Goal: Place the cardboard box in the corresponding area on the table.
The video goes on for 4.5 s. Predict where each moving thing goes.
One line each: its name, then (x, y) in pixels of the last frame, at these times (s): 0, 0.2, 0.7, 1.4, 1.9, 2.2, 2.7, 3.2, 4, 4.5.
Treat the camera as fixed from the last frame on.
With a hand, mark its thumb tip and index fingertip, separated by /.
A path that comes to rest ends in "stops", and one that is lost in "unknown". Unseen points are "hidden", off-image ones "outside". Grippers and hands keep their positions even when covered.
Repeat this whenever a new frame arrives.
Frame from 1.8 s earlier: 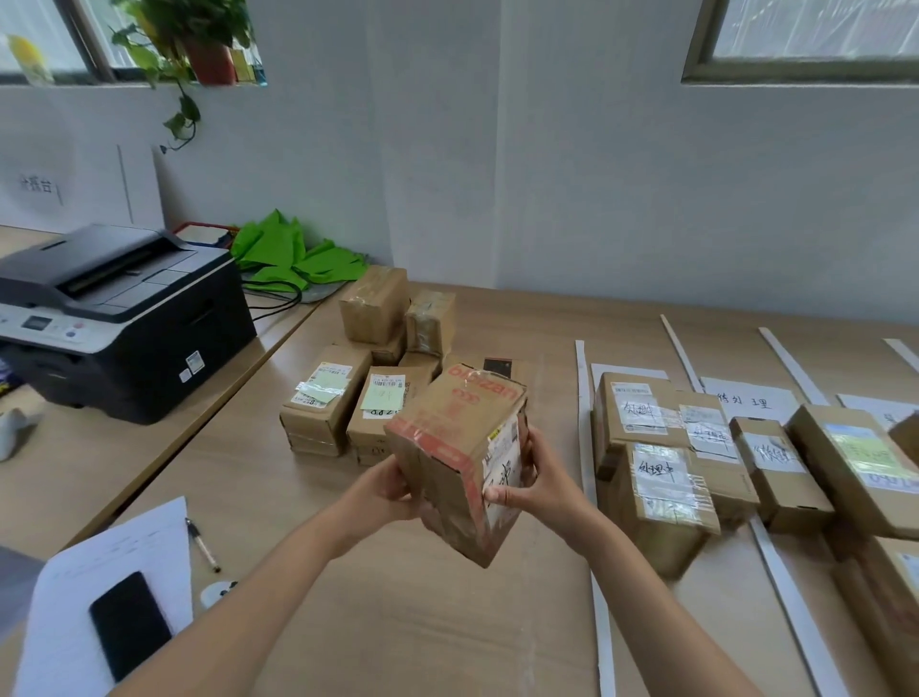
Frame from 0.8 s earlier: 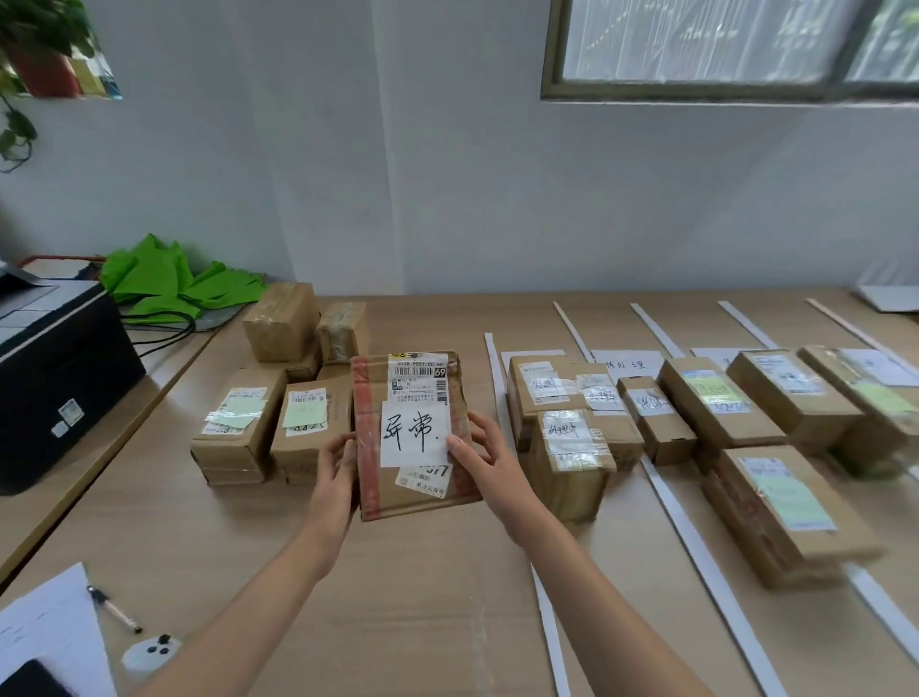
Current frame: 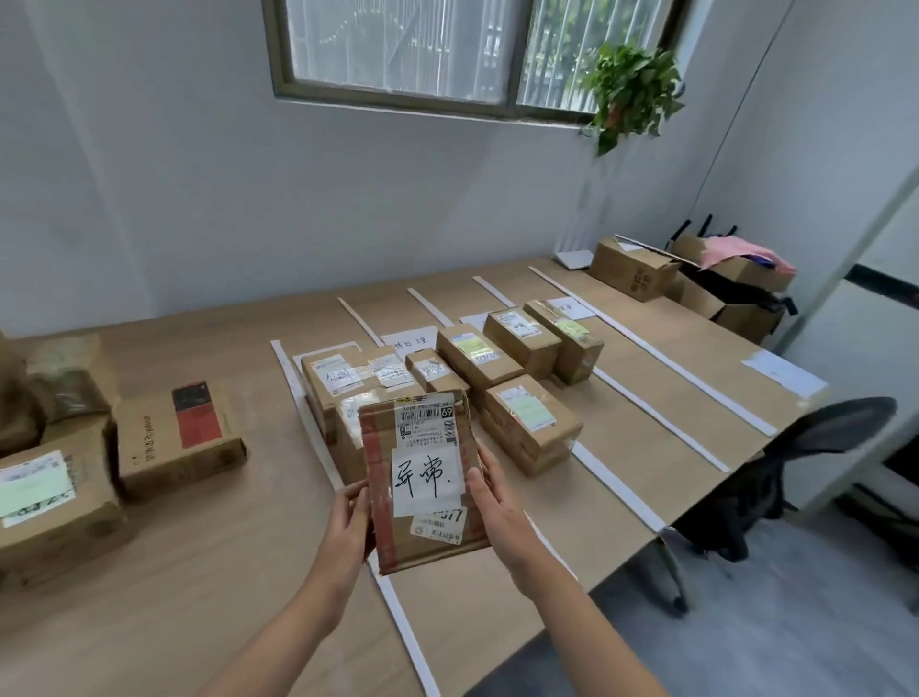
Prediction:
cardboard box with red tape: (424, 479) (503, 473) (688, 473) (649, 418) (589, 406) (575, 392) (570, 382) stops
left hand: (367, 488)/(379, 486) (448, 477)/(457, 477) (647, 474)/(649, 479) (638, 410)/(628, 409) (584, 408)/(568, 405) (570, 394)/(561, 391) (560, 382)/(559, 384) (545, 349)/(522, 337) outside outside/(8, 684)
right hand: (469, 471)/(471, 442) (542, 473)/(548, 443) (729, 475)/(718, 450) (670, 412)/(658, 404) (605, 398)/(593, 391) (590, 386)/(579, 382) (585, 372)/(576, 371) (568, 332)/(557, 305) (430, 615)/(387, 547) (153, 625)/(124, 553)

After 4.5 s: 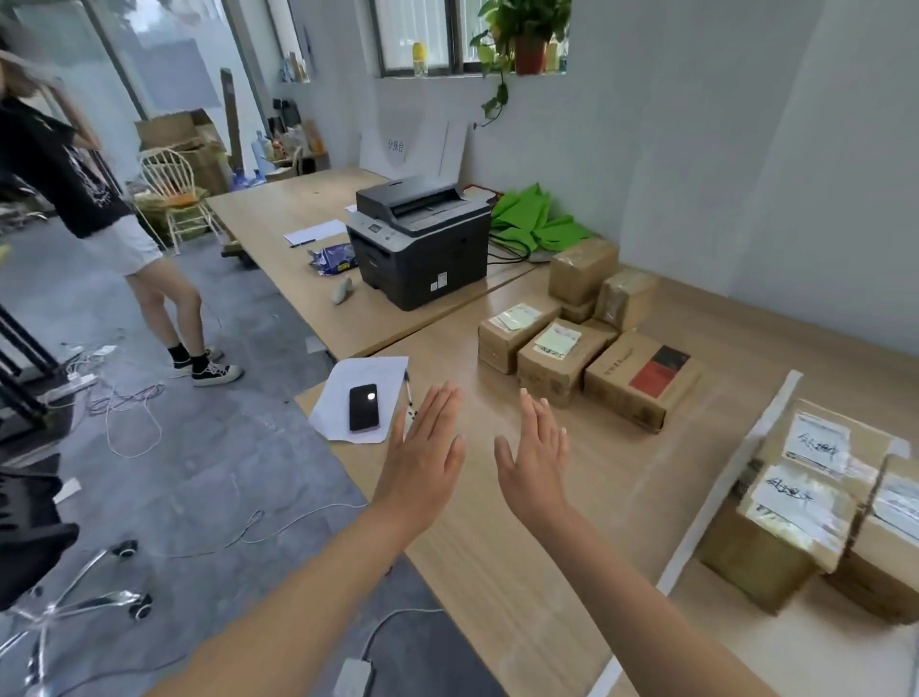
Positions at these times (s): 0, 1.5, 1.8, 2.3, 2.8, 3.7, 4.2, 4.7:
cardboard box with green note over black handwriting: (560, 356) (555, 345) (533, 380) (533, 383) (620, 400) outside (861, 680) (883, 644)
left hand: (454, 433)/(453, 387) (522, 354)/(527, 356) (499, 364)/(500, 374) (502, 369)/(512, 368) (568, 382)/(587, 382) (803, 661)/(811, 693) (799, 641)/(815, 656) (823, 600)/(814, 634)
right hand: (503, 435)/(527, 389) (575, 365)/(576, 373) (568, 401)/(555, 409) (570, 400)/(557, 410) (679, 432)/(657, 434) outside outside outside/(910, 685)

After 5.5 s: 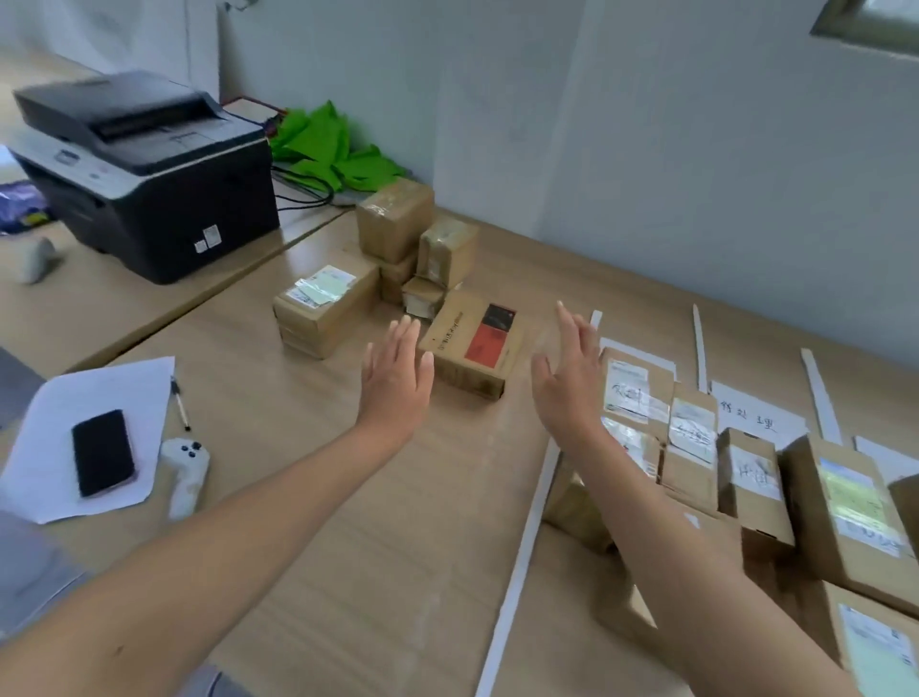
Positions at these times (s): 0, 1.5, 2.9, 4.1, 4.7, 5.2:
narrow cardboard box with tilted green note: (326, 303) (327, 313) (858, 593) outside outside outside
left hand: (422, 352)/(413, 321) (283, 304)/(298, 316) (829, 611)/(845, 630) outside outside outside
right hand: (542, 356)/(558, 307) (350, 319)/(341, 310) outside/(900, 660) outside outside outside

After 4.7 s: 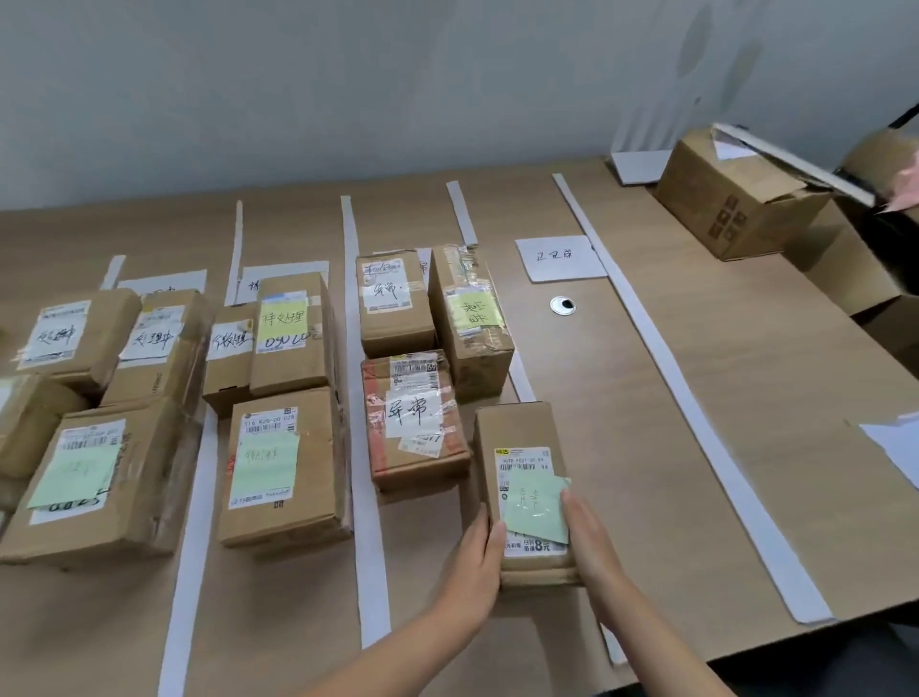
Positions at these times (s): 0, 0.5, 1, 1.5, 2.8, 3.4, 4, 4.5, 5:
narrow cardboard box with tilted green note: (527, 492) (508, 454) (503, 464) stops
left hand: (511, 516)/(512, 495) (484, 474)/(496, 471) (431, 465)/(446, 490) (21, 343)/outside outside outside outside outside outside
right hand: (561, 490)/(540, 495) (538, 440)/(523, 445) (534, 404)/(556, 393) (128, 297)/(173, 213) outside outside outside outside outside

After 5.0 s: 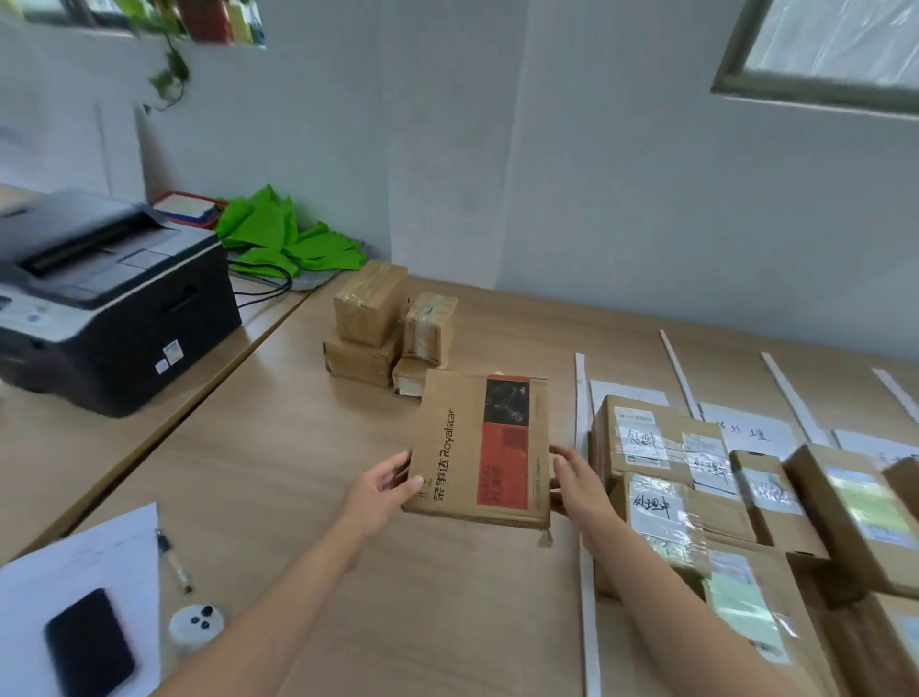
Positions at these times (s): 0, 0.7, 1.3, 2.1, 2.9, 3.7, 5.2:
cardboard box with red and black print and pink note: (481, 447) (476, 521) (483, 485) (520, 467) outside outside outside
left hand: (414, 492)/(415, 460) (431, 552)/(447, 570) (457, 479)/(489, 482) (515, 491)/(514, 472) outside outside outside
right hand: (557, 455)/(540, 451) (536, 578)/(529, 545) (561, 485)/(529, 494) (598, 495)/(537, 487) outside outside outside

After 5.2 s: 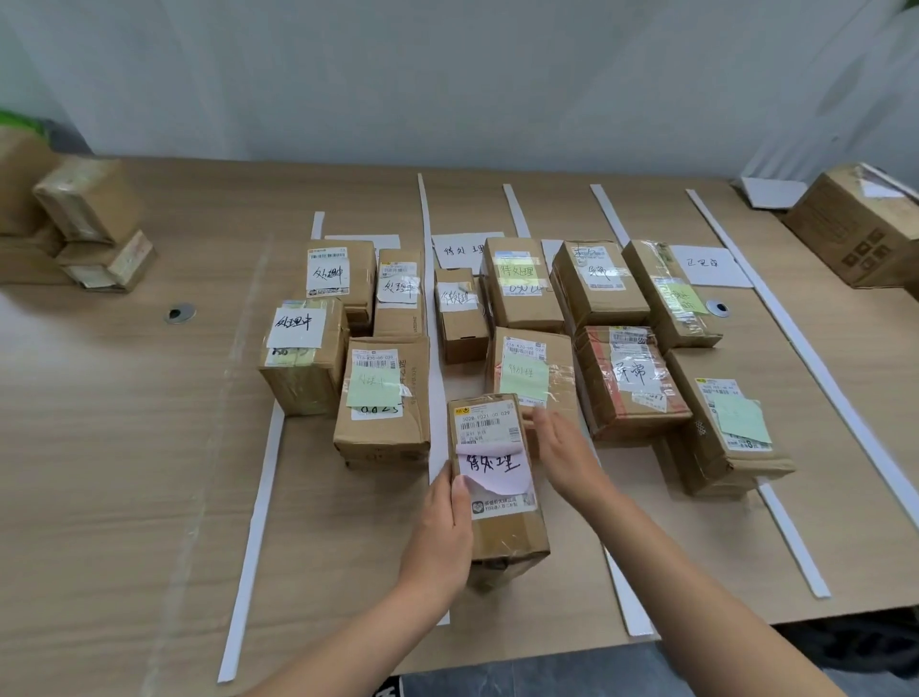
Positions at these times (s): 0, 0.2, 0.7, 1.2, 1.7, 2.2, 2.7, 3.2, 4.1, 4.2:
cardboard box with red and black print and pink note: (495, 486) (499, 483) (512, 482) (495, 501) (488, 424) (476, 383) (474, 386) (474, 386) (474, 386) hidden
wide cardboard box with green note on white label: (534, 379) (533, 380) (536, 379) (544, 388) (531, 391) (522, 390) (525, 398) (525, 398) hidden hidden
left hand: (461, 474)/(471, 457) (469, 476)/(455, 422) (566, 581)/(544, 456) (519, 544)/(528, 469) (546, 479)/(533, 394) (523, 423)/(524, 350) (495, 283)/(484, 247) (106, 197)/outside outside outside
right hand: (536, 408)/(514, 415) (512, 432)/(501, 403) (511, 444)/(501, 395) (527, 437)/(517, 408) (553, 387)/(566, 358) (544, 378)/(567, 347) (518, 274)/(532, 242) (176, 176)/(173, 17) outside outside

